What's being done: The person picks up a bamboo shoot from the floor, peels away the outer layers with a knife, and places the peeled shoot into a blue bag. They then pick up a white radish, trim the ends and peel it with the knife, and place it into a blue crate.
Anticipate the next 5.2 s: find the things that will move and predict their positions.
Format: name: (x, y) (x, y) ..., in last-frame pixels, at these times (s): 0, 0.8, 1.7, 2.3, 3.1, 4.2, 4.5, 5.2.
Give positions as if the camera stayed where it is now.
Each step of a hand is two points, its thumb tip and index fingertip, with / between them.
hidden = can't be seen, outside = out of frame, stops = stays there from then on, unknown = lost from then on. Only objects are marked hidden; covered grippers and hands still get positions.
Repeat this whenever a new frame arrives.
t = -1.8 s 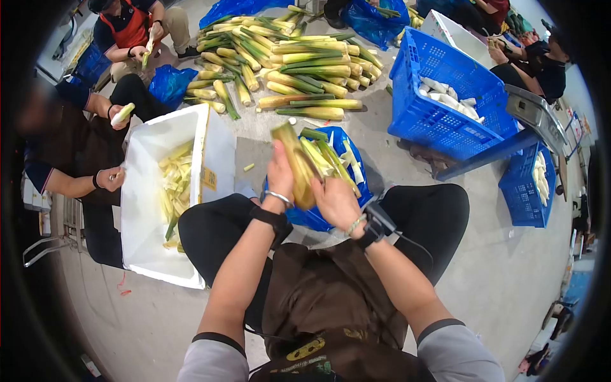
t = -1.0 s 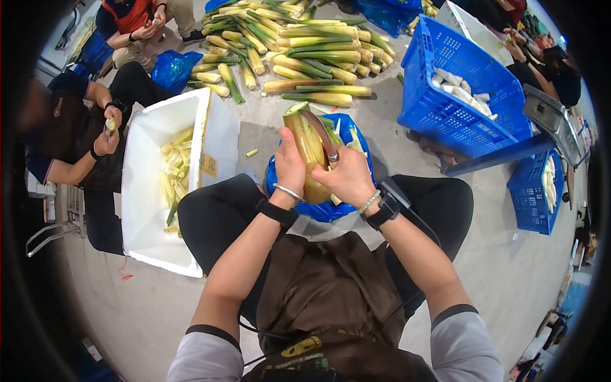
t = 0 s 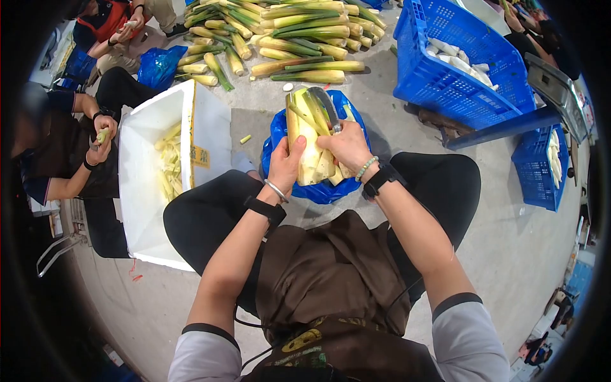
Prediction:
bamboo shoot: (307, 137) (284, 126) (264, 131) (309, 139) (303, 148) (272, 147) (284, 133) (311, 141)
curved knife with wooden handle: (333, 118) (324, 129) (350, 119) (329, 116) (319, 128) (320, 120) (324, 125) (333, 112)
left hand: (301, 136)/(305, 139) (303, 135)/(287, 126) (269, 133)/(279, 132) (326, 164)/(309, 142) (309, 138)/(303, 139) (244, 128)/(268, 125) (290, 132)/(294, 123) (323, 165)/(307, 144)
right hand: (319, 140)/(325, 133) (315, 148)/(319, 135) (340, 134)/(349, 127) (315, 138)/(319, 129) (309, 145)/(315, 139) (300, 137)/(307, 137) (300, 145)/(305, 137) (318, 131)/(319, 128)

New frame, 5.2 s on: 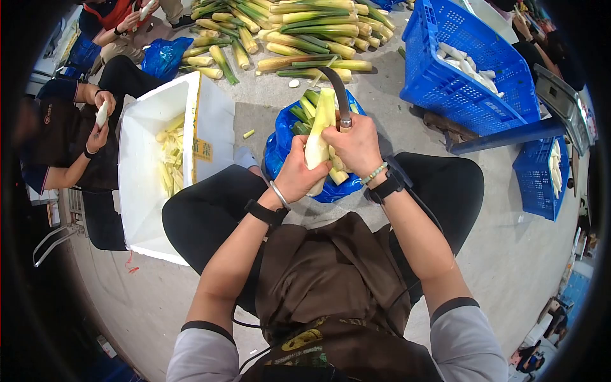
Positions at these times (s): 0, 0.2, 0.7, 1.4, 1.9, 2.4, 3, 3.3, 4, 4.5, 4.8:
bamboo shoot: (320, 139) (320, 140) (312, 126) (313, 121) (314, 123) (311, 124) (298, 115) (300, 116) (311, 122) (298, 129) (318, 136)
curved knife with wooden handle: (344, 111) (348, 109) (347, 113) (344, 113) (342, 118) (344, 110) (334, 123) (335, 123) (344, 110) (347, 122) (350, 107)
left hand: (331, 164)/(314, 142) (332, 163)/(320, 145) (331, 165)/(307, 131) (322, 158)/(299, 125) (329, 158)/(301, 129) (334, 166)/(310, 129) (329, 155)/(301, 123) (329, 156)/(304, 123) (325, 153)/(307, 128) (302, 145)/(308, 129) (331, 161)/(323, 145)
right hand: (328, 129)/(329, 126) (329, 128)/(327, 123) (326, 126)/(326, 128) (323, 126)/(324, 127) (323, 131)/(323, 133) (327, 127)/(330, 127) (317, 137)/(316, 135) (317, 140)/(320, 133) (329, 129)/(335, 115) (331, 133)/(343, 127) (329, 121)/(328, 120)

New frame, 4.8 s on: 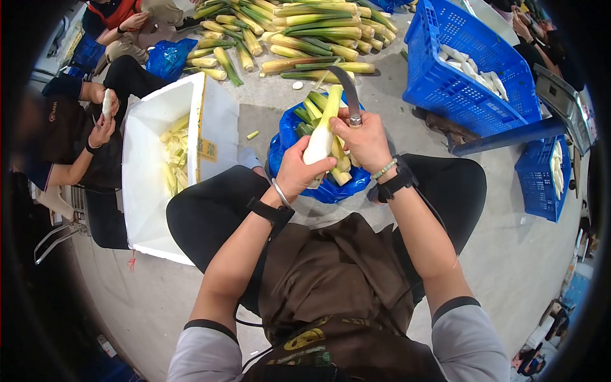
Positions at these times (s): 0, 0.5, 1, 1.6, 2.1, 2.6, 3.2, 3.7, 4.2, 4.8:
bamboo shoot: (322, 136) (324, 145) (329, 146) (319, 149) (317, 143) (326, 155) (312, 147) (313, 145) (280, 129) (283, 136)
curved knife with wooden handle: (353, 107) (353, 107) (354, 106) (360, 108) (367, 100) (379, 95) (366, 100) (348, 124) (335, 121) (326, 131)
left hand: (335, 160)/(327, 144) (333, 166)/(334, 154) (339, 167)/(333, 147) (308, 150)/(327, 148) (328, 160)/(311, 142) (325, 158)/(333, 156) (305, 143)/(320, 140) (312, 154)/(311, 144) (269, 125)/(285, 120) (289, 132)/(289, 122)
right hand: (333, 120)/(331, 120) (342, 125)/(343, 128) (339, 119)/(334, 114) (355, 122)/(361, 116) (343, 111)/(342, 109) (351, 110)/(353, 110) (347, 108)/(345, 112) (352, 127)/(353, 125) (318, 131)/(313, 133) (321, 147)/(326, 137)

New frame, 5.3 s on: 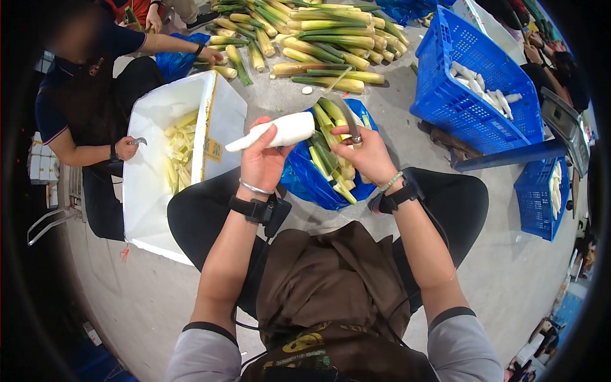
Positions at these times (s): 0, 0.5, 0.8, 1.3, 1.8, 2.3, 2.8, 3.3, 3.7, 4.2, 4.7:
bamboo shoot: (277, 132) (298, 138) (299, 148) (298, 139) (303, 151) (301, 146) (304, 152) (306, 132) (346, 138) hidden hidden
curved knife with wooden handle: (352, 128) (359, 129) (338, 143) (371, 119) (355, 128) (358, 127) (366, 130) (368, 132) (388, 133) (478, 91) (380, 133)
left hand: (268, 127)/(269, 117) (305, 141)/(304, 120) (320, 154)/(314, 131) (306, 154)/(294, 122) (314, 169)/(307, 140) (304, 165)/(295, 135) (306, 169)/(299, 152) (304, 142)/(299, 121) (336, 132)/(341, 137) (331, 158)/(328, 159) (288, 146)/(281, 146)
right hand: (335, 143)/(336, 135) (334, 142)/(335, 121) (336, 145)/(342, 137) (351, 130)/(357, 123) (327, 150)/(331, 136) (329, 148)/(338, 136) (345, 135)/(342, 143) (360, 147)/(361, 149) (367, 144)/(367, 142) (460, 82)/(455, 80) (371, 141)/(378, 143)

